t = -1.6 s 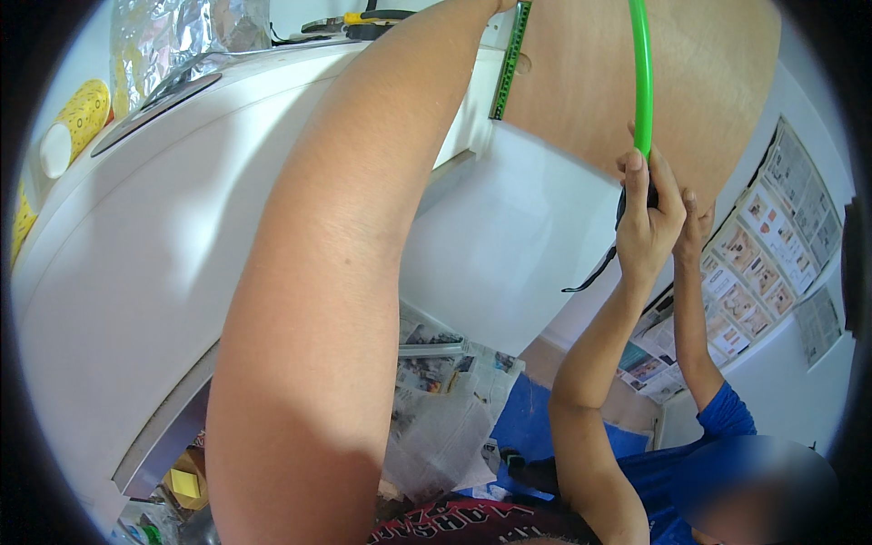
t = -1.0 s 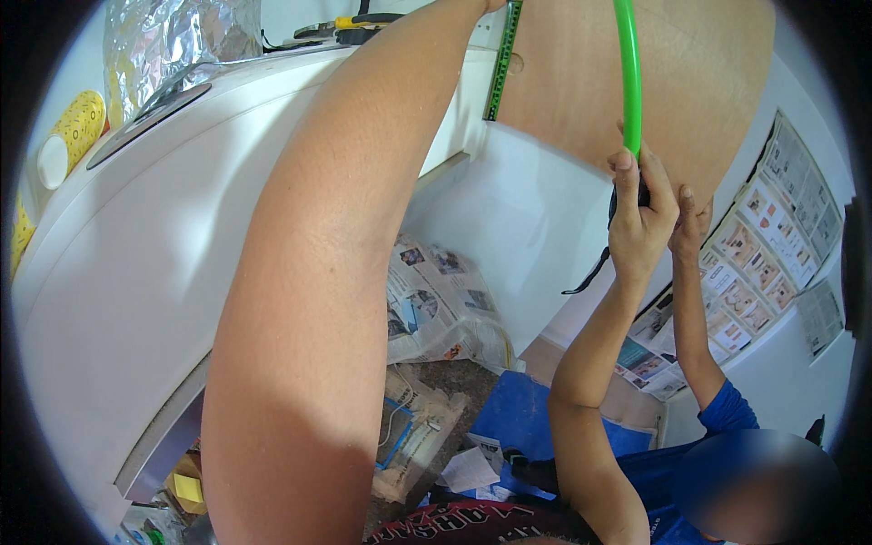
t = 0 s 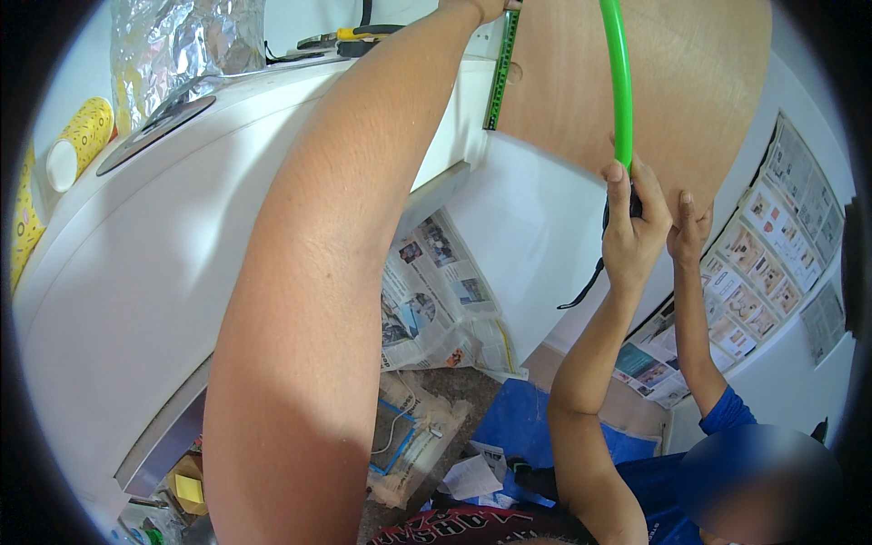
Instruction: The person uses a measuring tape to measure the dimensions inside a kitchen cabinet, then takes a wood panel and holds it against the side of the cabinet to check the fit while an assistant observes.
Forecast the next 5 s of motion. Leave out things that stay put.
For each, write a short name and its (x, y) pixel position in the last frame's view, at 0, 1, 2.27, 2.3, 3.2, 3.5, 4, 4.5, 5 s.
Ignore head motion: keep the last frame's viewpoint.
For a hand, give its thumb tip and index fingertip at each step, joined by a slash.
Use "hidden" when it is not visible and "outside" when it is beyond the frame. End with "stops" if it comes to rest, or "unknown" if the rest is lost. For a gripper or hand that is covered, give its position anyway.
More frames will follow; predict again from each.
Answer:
black tape measure with green blade: (623, 207) (618, 207) (611, 211) (610, 212) (588, 216) stops
right hand: (611, 164)/(616, 150) (606, 163)/(613, 147) (600, 172)/(605, 157) (600, 172)/(606, 158) (585, 172)/(579, 161) (580, 172)/(574, 159) (582, 171)/(578, 158) (581, 170)/(576, 155) (582, 167)/(578, 151)

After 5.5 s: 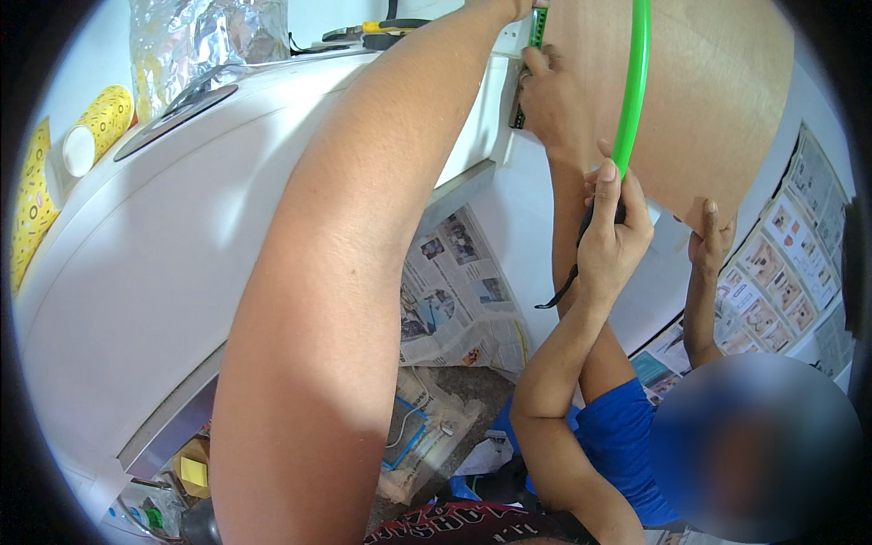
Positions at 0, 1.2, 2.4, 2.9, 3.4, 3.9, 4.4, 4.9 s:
black tape measure with green blade: (606, 215) (564, 89) (555, 98) (551, 100) (548, 100) (546, 99) (588, 144) (685, 317)
left hand: outside outside outside outside outside outside (552, 5)/(541, 5) (661, 88)/(642, 90)
right hand: (607, 168)/(603, 152) (592, 41)/(569, 36) (581, 49)/(559, 49) (579, 52)/(559, 51) (573, 50)/(557, 51) (571, 48)/(551, 52) (619, 92)/(590, 106) (754, 274)/(705, 275)

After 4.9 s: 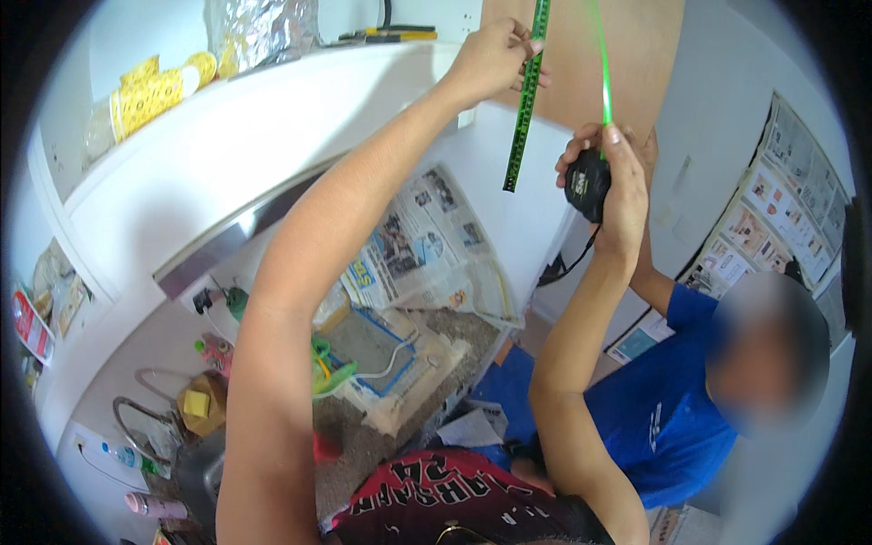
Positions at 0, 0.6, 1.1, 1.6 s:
black tape measure with green blade: (589, 184) (631, 339) (639, 459) (601, 506)
left hand: (539, 41)/(536, 47) (582, 121)/(577, 135) (574, 155)/(561, 163) (540, 163)/(532, 160)
right hand: (615, 127)/(580, 139) (678, 270)/(628, 278) (696, 386)/(649, 413) (657, 456)/(604, 471)

